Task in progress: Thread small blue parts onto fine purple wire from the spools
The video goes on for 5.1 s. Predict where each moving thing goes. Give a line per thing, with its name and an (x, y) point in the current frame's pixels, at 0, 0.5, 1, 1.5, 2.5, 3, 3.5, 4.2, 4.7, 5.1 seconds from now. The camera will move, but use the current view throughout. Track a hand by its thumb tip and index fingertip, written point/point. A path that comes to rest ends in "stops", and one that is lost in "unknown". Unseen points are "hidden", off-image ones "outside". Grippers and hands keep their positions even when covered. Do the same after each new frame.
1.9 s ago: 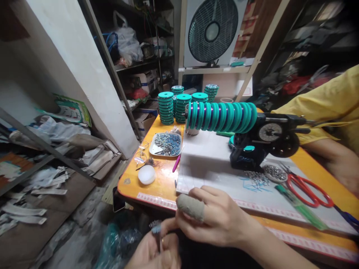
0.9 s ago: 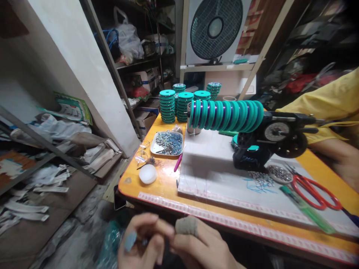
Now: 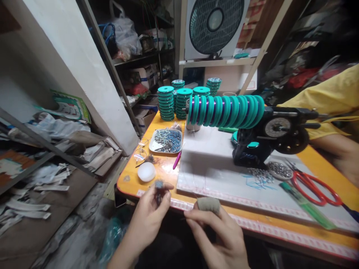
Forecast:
bundle of small blue parts on wires: (159, 188) (157, 194) (155, 201) (152, 210) (143, 211) (143, 210) (155, 204) (176, 212) (170, 213) (175, 220)
right hand: (193, 218)/(187, 217) (187, 216)/(182, 211) (186, 217)/(181, 210) (189, 219)/(181, 202) (191, 216)/(182, 208) (199, 211)/(186, 202) (187, 216)/(180, 218) (185, 210)/(178, 213) (189, 214)/(185, 215) (198, 216)/(193, 215)

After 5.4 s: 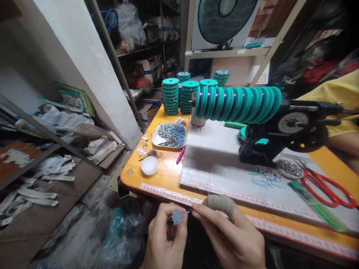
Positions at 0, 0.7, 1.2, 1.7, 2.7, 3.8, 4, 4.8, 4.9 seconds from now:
bundle of small blue parts on wires: (176, 217) (175, 222) (170, 219) (156, 215) hidden (172, 208) (171, 207) (168, 212) (165, 210)
dark wire bundle with small beads: (167, 140) (167, 140) (167, 140) (167, 140) (167, 138) (190, 204) (183, 206) (180, 214) (175, 214)
left hand: (181, 213)/(182, 217) (188, 212)/(187, 216) (180, 209)/(181, 213) (159, 202)/(163, 206) (170, 137)/(168, 136) (197, 207)/(190, 205) (197, 207)/(191, 206) (198, 210)/(192, 217) (195, 208)/(189, 216)
right hand: (203, 214)/(195, 208) (200, 213)/(189, 207) (199, 217)/(188, 204) (181, 231)/(190, 254) (195, 212)/(186, 215) (199, 197)/(194, 195) (199, 199)/(196, 198) (199, 207)/(196, 207) (202, 208)/(198, 207)

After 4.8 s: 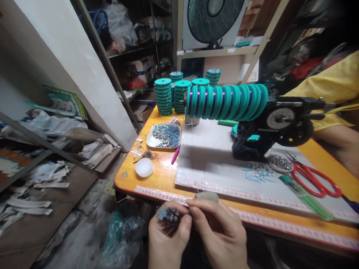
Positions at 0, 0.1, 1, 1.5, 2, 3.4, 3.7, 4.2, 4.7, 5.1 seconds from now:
bundle of small blue parts on wires: (163, 214) (159, 213) (153, 216) (152, 221) (134, 188) (156, 144) (154, 181) (155, 204) (157, 206) (156, 207)
dark wire bundle with small beads: (173, 215) (168, 215) (163, 218) (156, 225) (142, 185) (162, 177) stops
left hand: (192, 210)/(187, 217) (189, 208)/(184, 216) (184, 208)/(178, 217) (179, 211)/(177, 213) (153, 184)/(155, 184) (169, 156)/(168, 148) (177, 194)/(172, 182) (182, 217)/(177, 213) (186, 220)/(178, 217) (185, 220)/(178, 218)
right hand: (193, 207)/(189, 207) (196, 208)/(192, 207) (197, 214)/(187, 206) (193, 220)/(182, 205) (192, 216)/(191, 230) (196, 210)/(187, 215) (193, 216)/(184, 220) (196, 207)/(190, 209) (195, 209)/(189, 211) (195, 211)/(188, 211)

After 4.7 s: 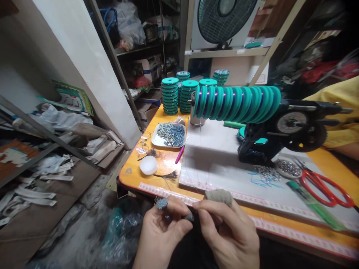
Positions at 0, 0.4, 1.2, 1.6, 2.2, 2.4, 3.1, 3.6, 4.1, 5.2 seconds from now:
bundle of small blue parts on wires: (162, 204) (161, 204) (157, 203) (159, 202) (161, 201) (163, 204) (155, 217) (166, 210) (138, 168) (157, 196)
dark wire bundle with fanned tip: (149, 153) (149, 153) (149, 153) (149, 153) (149, 153) (149, 153) (149, 153) (149, 153) (149, 153) (168, 195)
left hand: (191, 219)/(183, 216) (190, 219)/(183, 217) (185, 211)/(178, 208) (184, 210)/(180, 207) (184, 211)/(181, 209) (184, 210)/(185, 205) (178, 240)/(172, 247) (178, 220)/(179, 226) (140, 170)/(144, 168) (174, 198)/(175, 205)
right hand: (201, 209)/(195, 210) (200, 211)/(194, 210) (202, 214)/(187, 204) (199, 215)/(186, 202) (197, 219)/(188, 201) (197, 219)/(186, 204) (195, 216)/(186, 214) (186, 224)/(179, 218) (194, 216)/(189, 218) (192, 211)/(187, 211)

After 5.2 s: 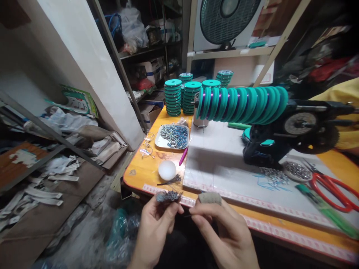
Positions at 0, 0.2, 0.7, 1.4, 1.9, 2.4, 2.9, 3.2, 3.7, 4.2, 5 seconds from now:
bundle of small blue parts on wires: (161, 198) (169, 206) (178, 207) (164, 207) (162, 208) (162, 210) (162, 211) (164, 212) (165, 215) (155, 205) (133, 166)
dark wire bundle with fanned tip: (172, 197) (182, 202) (190, 207) (174, 204) (171, 205) (170, 207) (171, 209) (174, 210) (175, 215) (168, 207) (144, 165)
left hand: (178, 200)/(179, 207) (187, 204)/(187, 201) (202, 215)/(199, 212) (193, 206)/(186, 211) (190, 206)/(184, 213) (191, 208)/(185, 215) (193, 208)/(184, 215) (197, 210)/(185, 209) (197, 214)/(189, 217) (172, 210)/(172, 212) (138, 171)/(138, 170)
right hand: (197, 214)/(191, 214) (198, 213)/(194, 213) (206, 211)/(203, 206) (206, 216)/(202, 213) (207, 216)/(200, 213) (206, 216)/(199, 213) (206, 217)/(198, 212) (203, 215)/(201, 198) (205, 224)/(199, 207) (194, 223)/(189, 232) (198, 210)/(193, 216)

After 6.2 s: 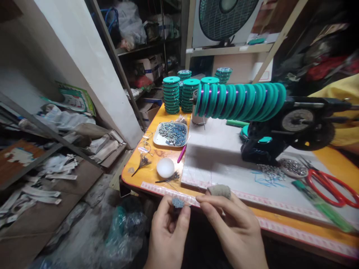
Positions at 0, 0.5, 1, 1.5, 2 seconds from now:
bundle of small blue parts on wires: (178, 203) (177, 206) (179, 212) (182, 220) (173, 215)
left hand: (189, 203)/(188, 203) (190, 206)/(188, 213) (188, 210)/(186, 220) (189, 212)/(192, 218) (179, 207)/(178, 210)
right hand: (202, 202)/(197, 201) (202, 205)/(197, 205) (201, 209)/(192, 199) (203, 211)/(191, 200) (189, 223)/(185, 230)

